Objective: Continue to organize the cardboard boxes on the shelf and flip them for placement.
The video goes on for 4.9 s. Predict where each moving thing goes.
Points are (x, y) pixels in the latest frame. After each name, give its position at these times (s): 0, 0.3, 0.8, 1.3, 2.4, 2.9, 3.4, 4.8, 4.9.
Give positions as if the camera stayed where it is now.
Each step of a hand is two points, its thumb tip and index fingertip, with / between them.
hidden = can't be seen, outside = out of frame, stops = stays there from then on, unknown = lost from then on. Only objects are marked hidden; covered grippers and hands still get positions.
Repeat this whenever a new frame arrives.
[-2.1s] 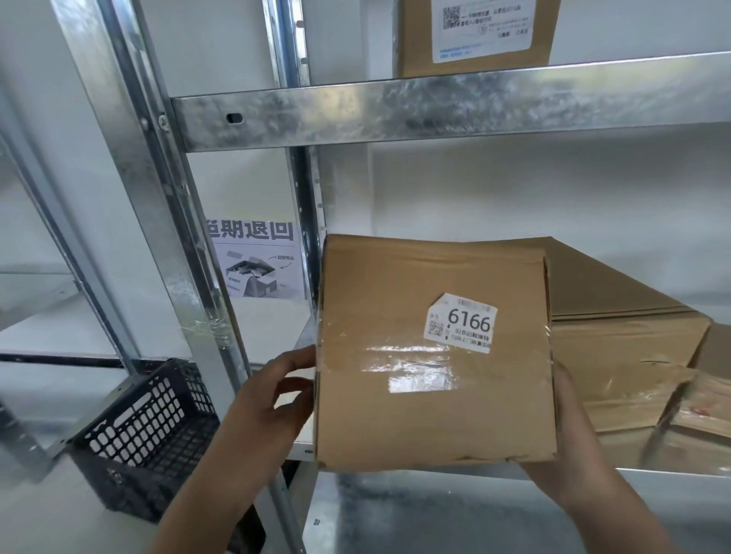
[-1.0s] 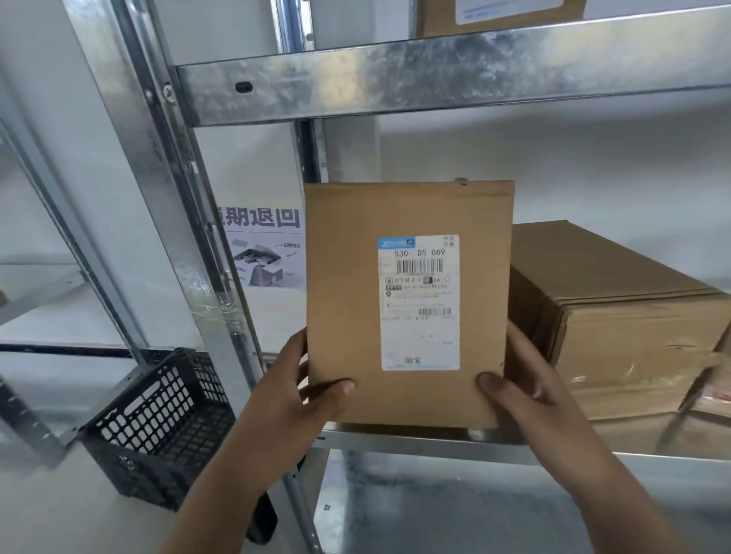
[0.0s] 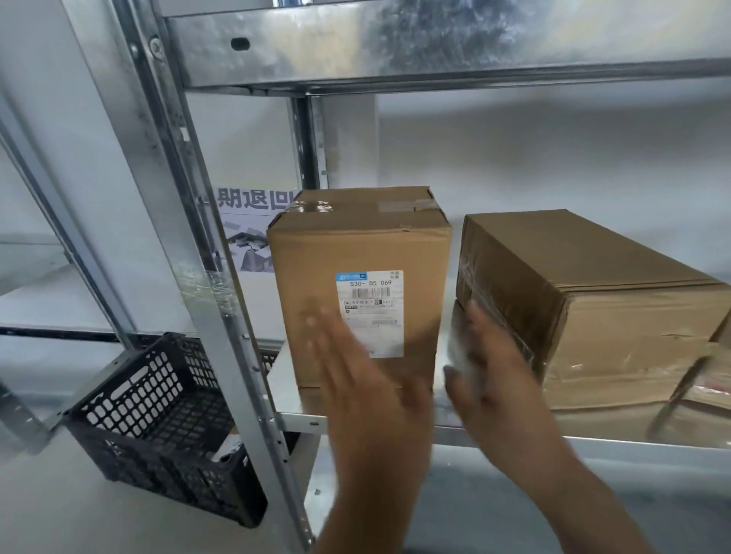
large cardboard box with white 7786 label: (583, 308) (583, 308) (583, 315) (575, 314) (583, 295) (575, 323) (567, 349) (527, 287) (518, 286)
left hand: (404, 370)/(320, 308) (580, 391)/(533, 318) (557, 340)/(503, 288) (532, 352)/(536, 306) (510, 402)/(492, 300) unknown
right hand: (447, 362)/(458, 303) outside outside/(685, 319) outside/(688, 329) outside/(691, 304) unknown

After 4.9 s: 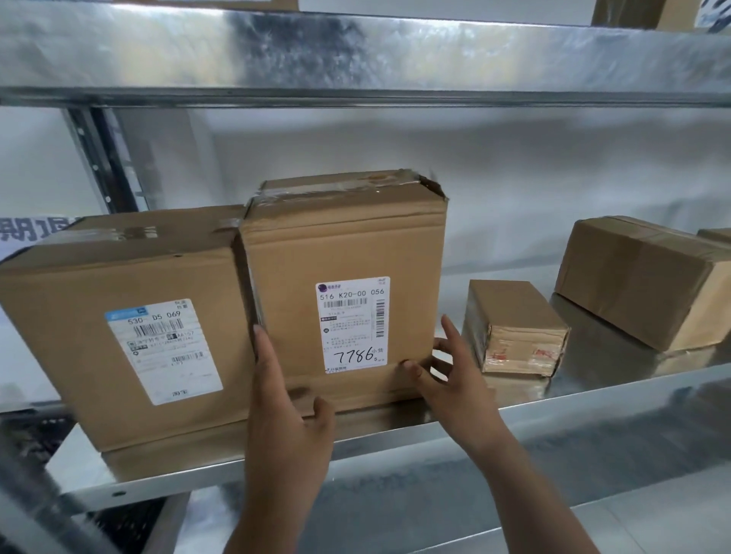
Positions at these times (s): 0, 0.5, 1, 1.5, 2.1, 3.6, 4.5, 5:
large cardboard box with white 7786 label: (346, 295) (322, 300) stops
small cardboard box with yellow-white label: (515, 328) (515, 328) (539, 320) (555, 310) (544, 294) (532, 301) (486, 309) (486, 309)
left hand: (324, 395)/(258, 320) (524, 498)/(566, 396) (539, 346)/(533, 288) (543, 331)/(545, 275) (526, 318)/(509, 274) (512, 328)/(499, 278) (509, 339)/(473, 278) (709, 308)/(666, 257)
right hand: (405, 363)/(440, 314) (605, 333)/(594, 303) (582, 346)/(587, 311) (600, 326)/(587, 304) (603, 322)/(580, 301) (602, 321)/(588, 316) (545, 365)/(554, 323) outside

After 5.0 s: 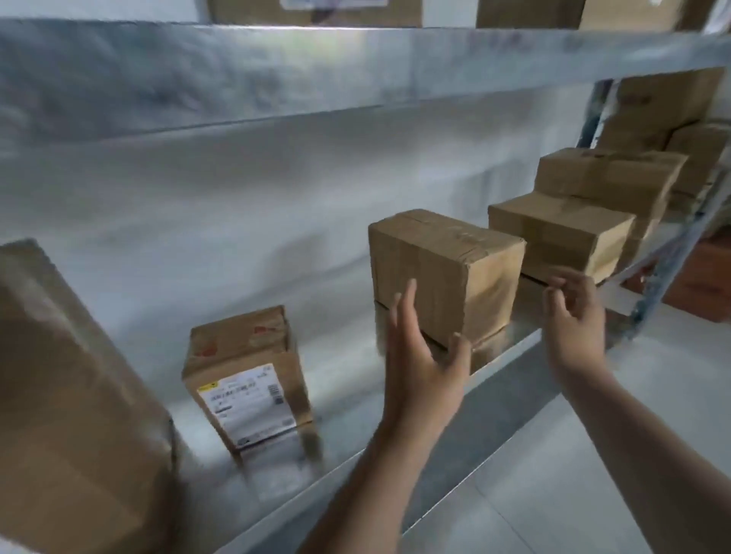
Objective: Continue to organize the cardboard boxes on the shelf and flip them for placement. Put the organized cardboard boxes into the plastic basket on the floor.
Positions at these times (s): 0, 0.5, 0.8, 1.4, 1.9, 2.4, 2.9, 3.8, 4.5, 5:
taped cardboard box with handwritten note and blue-white label: (445, 278) (457, 272) (467, 268) (475, 253) (465, 257) (495, 241) (497, 268) (492, 248) hidden hidden
left hand: (456, 333)/(415, 278) (438, 238)/(423, 245) (471, 252)/(453, 244) (511, 269)/(470, 243) (473, 292)/(454, 244) (469, 271)/(475, 259) (460, 262)/(485, 255) (507, 278)/(469, 244) unknown
right hand: (554, 287)/(547, 272) (510, 215)/(485, 229) (517, 245)/(499, 246) (546, 237)/(504, 233) (528, 271)/(519, 227) (559, 272)/(526, 239) (557, 247)/(522, 252) (541, 263)/(529, 233) unknown

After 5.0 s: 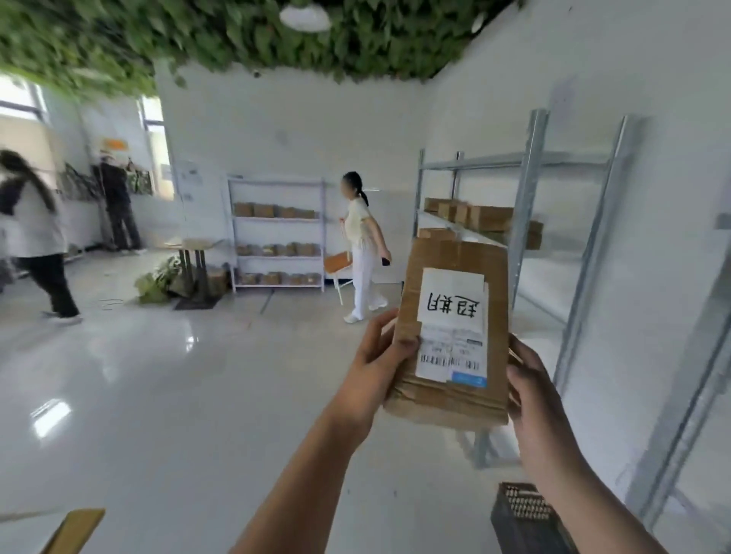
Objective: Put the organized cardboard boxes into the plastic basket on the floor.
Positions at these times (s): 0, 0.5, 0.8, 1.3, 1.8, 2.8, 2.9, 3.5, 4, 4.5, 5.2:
taped cardboard box with handwritten note and blue-white label: (452, 331) (517, 270) (554, 266) (593, 347) (564, 454) (548, 494) (548, 494) hidden hidden hidden hidden
left hand: (417, 344)/(412, 317) (497, 277)/(493, 261) (536, 273)/(538, 263) (576, 351)/(581, 346) (553, 453)/(554, 450) (555, 499)/(560, 488) (568, 471)/(573, 459) (617, 291)/(627, 272) (584, 245)/(615, 218) (688, 494)/outside unknown
right hand: (505, 366)/(493, 335) (546, 291)/(540, 273) (574, 285)/(575, 274) (603, 367)/(613, 365) (564, 476)/(575, 471) (557, 516)/(572, 525) (572, 491)/(595, 500) (621, 296)/(655, 289) (600, 249)/(636, 221) outside unknown

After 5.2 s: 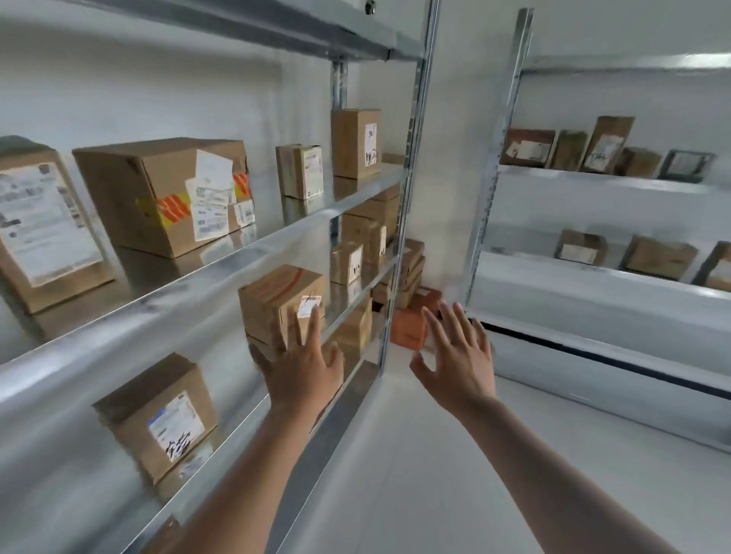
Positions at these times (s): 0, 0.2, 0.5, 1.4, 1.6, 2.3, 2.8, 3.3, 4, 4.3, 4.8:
cardboard box with handwritten note over 7786 label: hidden hidden (326, 367) (326, 367) (326, 367) (329, 364) (341, 364) (345, 371) (347, 369) (333, 399) outside
left hand: (335, 342)/(314, 304) (348, 308)/(331, 283) (337, 246)/(321, 225) (348, 366)/(332, 361) (340, 372)/(323, 373) (334, 380)/(324, 376) (332, 384)/(334, 376) (345, 374)/(333, 372) (351, 384)/(342, 367) (345, 414)/(323, 399) outside
right hand: (414, 350)/(427, 309) (408, 299)/(416, 268) (374, 235)/(376, 210) (360, 361)/(349, 348) (351, 371)/(342, 355) (348, 357)/(339, 357) (351, 364)/(355, 361) (352, 352)/(348, 361) (352, 366)/(348, 350) (338, 392)/(329, 375) outside/(303, 541)

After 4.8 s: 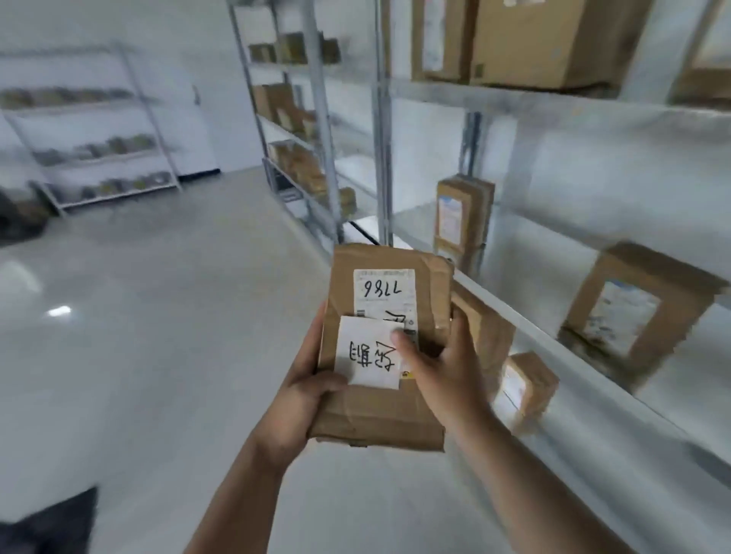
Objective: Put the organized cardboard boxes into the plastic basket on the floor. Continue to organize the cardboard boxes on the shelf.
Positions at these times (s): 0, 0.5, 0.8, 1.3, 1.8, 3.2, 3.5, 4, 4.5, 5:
cardboard box with handwritten note over 7786 label: (383, 346) (153, 71) (197, 33) (271, 55) (334, 98) (391, 276) (392, 283) (385, 239) hidden hidden
left hand: (346, 384)/(345, 305) (100, 94)/(38, 24) (169, 54)/outside (253, 66)/(243, 34) (317, 110)/(327, 85) (381, 275)/(389, 274) (376, 282)/(393, 276) (394, 227)/(400, 222) (380, 68)/(389, 54) outside
right hand: (398, 337)/(425, 311) (154, 43)/(187, 33) (200, 26)/(220, 4) (276, 56)/(289, 46) (332, 100)/(349, 100) (386, 280)/(400, 287) (386, 291)/(397, 300) (394, 236)/(412, 233) (385, 82)/(400, 63) outside

